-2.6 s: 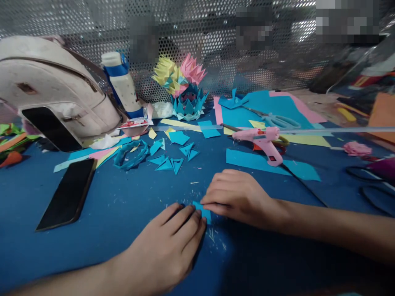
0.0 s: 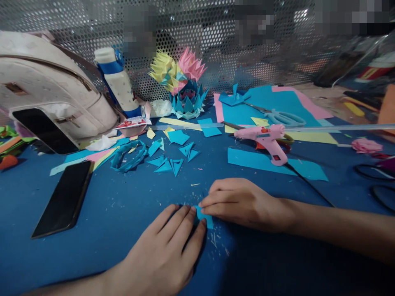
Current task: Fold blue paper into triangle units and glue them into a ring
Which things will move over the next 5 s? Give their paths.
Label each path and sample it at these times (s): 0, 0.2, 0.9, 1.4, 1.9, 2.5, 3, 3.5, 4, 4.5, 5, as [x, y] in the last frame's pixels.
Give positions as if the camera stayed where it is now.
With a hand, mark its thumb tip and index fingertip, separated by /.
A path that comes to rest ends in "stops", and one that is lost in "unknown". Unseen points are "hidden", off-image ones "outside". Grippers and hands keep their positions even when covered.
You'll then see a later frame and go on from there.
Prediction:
left hand: [199, 247]/[207, 222] [198, 248]/[206, 225] [197, 248]/[206, 225] [199, 254]/[208, 231] [198, 251]/[210, 232] [199, 252]/[210, 228] [199, 253]/[209, 229] [199, 243]/[210, 232] [201, 216]/[201, 208] [199, 210]/[198, 213] [198, 211]/[200, 212]
right hand: [216, 217]/[202, 217] [216, 216]/[203, 216] [211, 217]/[203, 219] [209, 218]/[203, 219] [210, 218]/[202, 218] [213, 219]/[200, 212] [209, 216]/[195, 210] [213, 215]/[220, 216] [205, 214]/[209, 207] [208, 213]/[212, 212] [205, 216]/[208, 210]

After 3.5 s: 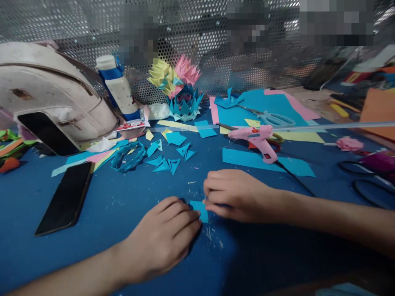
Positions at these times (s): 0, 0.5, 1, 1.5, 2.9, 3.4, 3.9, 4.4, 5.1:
left hand: [194, 234]/[205, 224] [197, 211]/[197, 204] [195, 205]/[194, 208] [195, 206]/[196, 207] [196, 204]/[199, 201] [197, 198]/[194, 214] [193, 192]/[182, 215] [195, 205]/[193, 212] [193, 199]/[192, 223]
right hand: [208, 209]/[215, 210] [201, 209]/[204, 202] [203, 208]/[208, 207] [201, 211]/[204, 206] [202, 195]/[209, 204] [199, 215]/[205, 207] [206, 215]/[202, 213] [206, 218]/[204, 218] [207, 229]/[203, 229]

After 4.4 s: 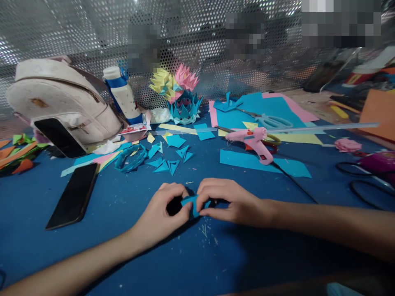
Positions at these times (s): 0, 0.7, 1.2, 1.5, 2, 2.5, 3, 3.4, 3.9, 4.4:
small blue paper square: [192, 206] [193, 211] [197, 212] [196, 210] [195, 200] [191, 193] [191, 204] [197, 211] [199, 207] [199, 206]
left hand: [190, 202]/[189, 209] [189, 196]/[188, 219] [192, 201]/[189, 222] [195, 214]/[194, 219] [191, 203]/[187, 205] [187, 191]/[174, 206] [185, 192]/[191, 192] [189, 204]/[195, 198] [189, 218]/[197, 209] [188, 220]/[198, 208]
right hand: [199, 213]/[198, 214] [200, 224]/[197, 224] [200, 220]/[205, 221] [201, 213]/[203, 219] [199, 199]/[202, 207] [198, 201]/[202, 196] [199, 200]/[199, 197] [202, 200]/[195, 193] [199, 199]/[197, 193] [198, 196]/[195, 194]

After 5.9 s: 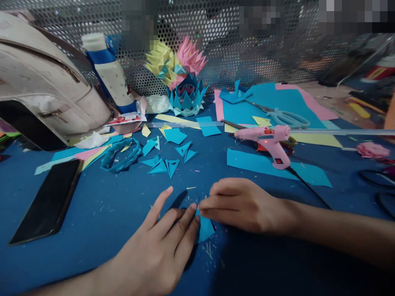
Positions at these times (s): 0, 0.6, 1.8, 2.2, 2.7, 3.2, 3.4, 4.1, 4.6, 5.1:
left hand: [189, 238]/[201, 219] [189, 247]/[203, 220] [194, 237]/[204, 224] [189, 242]/[197, 222] [182, 238]/[200, 223] [190, 242]/[199, 225] [190, 237]/[200, 221] [191, 247]/[201, 227] [192, 246]/[204, 225] [198, 256]/[208, 222]
right hand: [212, 210]/[205, 215] [211, 204]/[205, 207] [209, 217]/[202, 213] [209, 222]/[208, 217] [201, 214]/[203, 211] [201, 210]/[200, 211] [199, 209]/[201, 210] [214, 222]/[220, 223] [219, 217]/[206, 211] [207, 199]/[206, 201]

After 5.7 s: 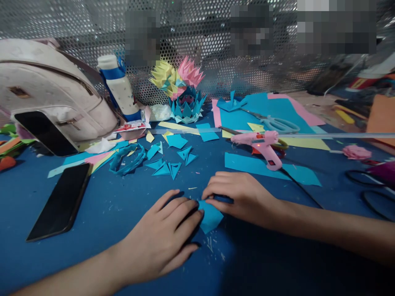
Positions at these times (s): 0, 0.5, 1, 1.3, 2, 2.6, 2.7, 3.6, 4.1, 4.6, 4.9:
small blue paper square: [209, 216] [204, 213] [205, 219] [208, 222] [208, 221] [207, 222] [208, 222] [206, 226] [208, 223] [210, 219] [210, 220]
left hand: [199, 244]/[207, 215] [191, 228]/[204, 211] [191, 229]/[203, 217] [198, 243]/[205, 224] [196, 241]/[203, 225] [199, 244]/[205, 222] [198, 243]/[204, 221] [196, 242]/[203, 220] [198, 244]/[205, 222] [199, 247]/[207, 220] [197, 245]/[206, 215]
right hand: [207, 198]/[205, 201] [205, 205]/[202, 200] [198, 204]/[200, 203] [205, 204]/[206, 205] [207, 205]/[201, 207] [207, 205]/[215, 210] [202, 206]/[209, 206] [212, 207]/[217, 219] [213, 219]/[205, 209] [210, 201]/[207, 201] [208, 203]/[209, 205]

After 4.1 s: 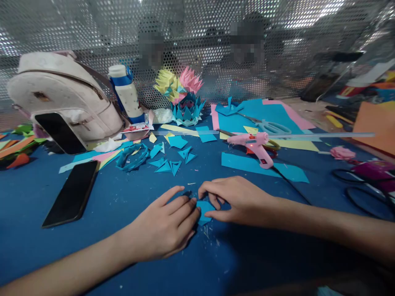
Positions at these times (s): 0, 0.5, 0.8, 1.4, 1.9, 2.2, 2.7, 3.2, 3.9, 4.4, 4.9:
left hand: [195, 229]/[202, 211] [196, 231]/[204, 209] [195, 230]/[203, 205] [197, 233]/[204, 203] [196, 234]/[205, 204] [198, 236]/[206, 206] [194, 229]/[203, 208] [193, 229]/[204, 206] [194, 230]/[205, 206] [194, 229]/[207, 209] [194, 229]/[205, 209]
right hand: [209, 210]/[202, 200] [207, 194]/[204, 194] [205, 195]/[206, 198] [207, 197]/[206, 198] [209, 196]/[209, 202] [215, 201]/[219, 204] [207, 198]/[209, 196] [206, 196]/[210, 201] [221, 210]/[227, 215] [215, 209]/[205, 197] [216, 200]/[208, 198]

